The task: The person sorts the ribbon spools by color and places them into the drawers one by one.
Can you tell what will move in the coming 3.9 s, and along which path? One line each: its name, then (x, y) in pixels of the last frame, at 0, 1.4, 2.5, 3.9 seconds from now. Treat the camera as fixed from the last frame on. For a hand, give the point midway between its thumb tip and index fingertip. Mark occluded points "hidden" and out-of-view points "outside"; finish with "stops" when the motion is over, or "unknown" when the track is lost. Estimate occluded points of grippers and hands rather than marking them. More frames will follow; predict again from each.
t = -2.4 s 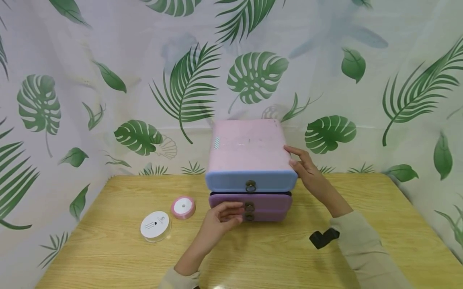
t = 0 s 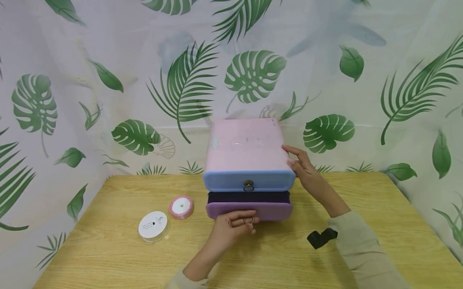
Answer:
purple drawer with ring pull: (249, 208) (251, 218) stops
left hand: (260, 213) (260, 232) (212, 232) (171, 215)

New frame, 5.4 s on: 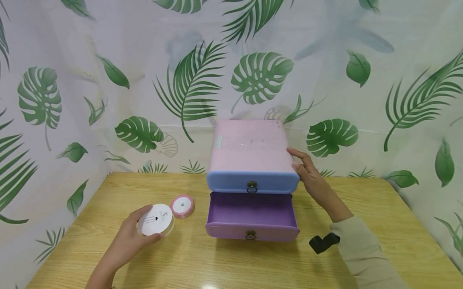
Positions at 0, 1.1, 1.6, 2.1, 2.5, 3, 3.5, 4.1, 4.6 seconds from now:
white and cream ribbon spool: (157, 221) (181, 209) (212, 213) (229, 209) (234, 208) (239, 211) (241, 209) (241, 210) (240, 214)
left hand: (171, 214) (194, 205) (221, 209) (237, 206) (242, 204) (246, 204) (247, 204) (246, 206) (241, 208)

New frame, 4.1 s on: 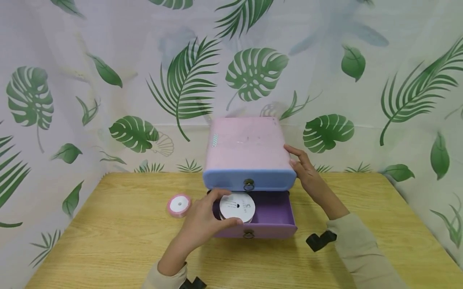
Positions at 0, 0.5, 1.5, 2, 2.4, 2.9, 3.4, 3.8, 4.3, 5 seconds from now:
purple drawer with ring pull: (250, 218) (250, 218) (250, 218) (250, 218) (250, 218) (250, 218) (249, 218) (248, 214) (249, 206) (248, 199)
left hand: (243, 203) (238, 206) (252, 237) (256, 237) (259, 235) (260, 232) (259, 229) (259, 220) (259, 207) (258, 198)

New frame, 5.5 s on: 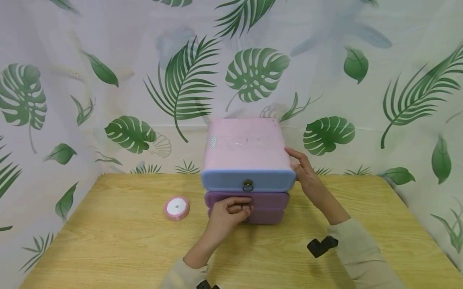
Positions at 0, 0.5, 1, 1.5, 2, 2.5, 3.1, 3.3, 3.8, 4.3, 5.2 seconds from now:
left hand: (256, 200) (256, 202) (249, 211) (248, 217) (251, 216) (252, 215) (258, 215) (259, 216) (260, 216) (258, 217) (259, 225)

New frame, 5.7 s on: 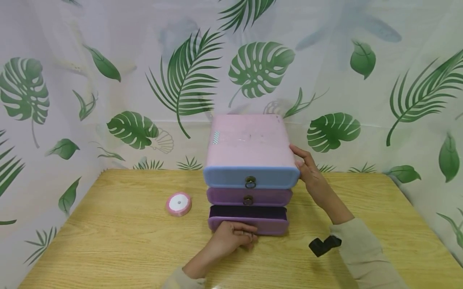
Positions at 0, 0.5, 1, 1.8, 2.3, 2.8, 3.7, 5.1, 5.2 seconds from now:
purple drawer with ring pull: (249, 222) (249, 225) (249, 229) (249, 235) stops
left hand: (261, 226) (260, 232) (260, 240) (260, 252) (258, 255) (251, 257) (217, 217) (192, 196) (192, 196)

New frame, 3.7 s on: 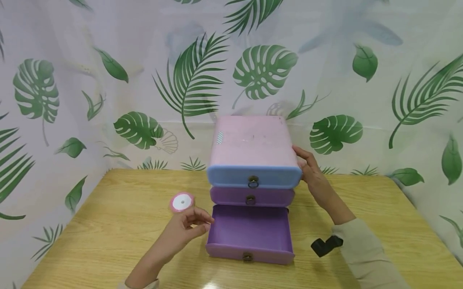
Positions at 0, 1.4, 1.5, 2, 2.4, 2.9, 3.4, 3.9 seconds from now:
pink ribbon spool: (182, 203) (183, 203) (183, 202) (183, 204) (184, 204) (187, 207) (199, 211) (215, 220)
left hand: (220, 217) (195, 196) (195, 196) (193, 197) (195, 197) (199, 200) (211, 204) (226, 212)

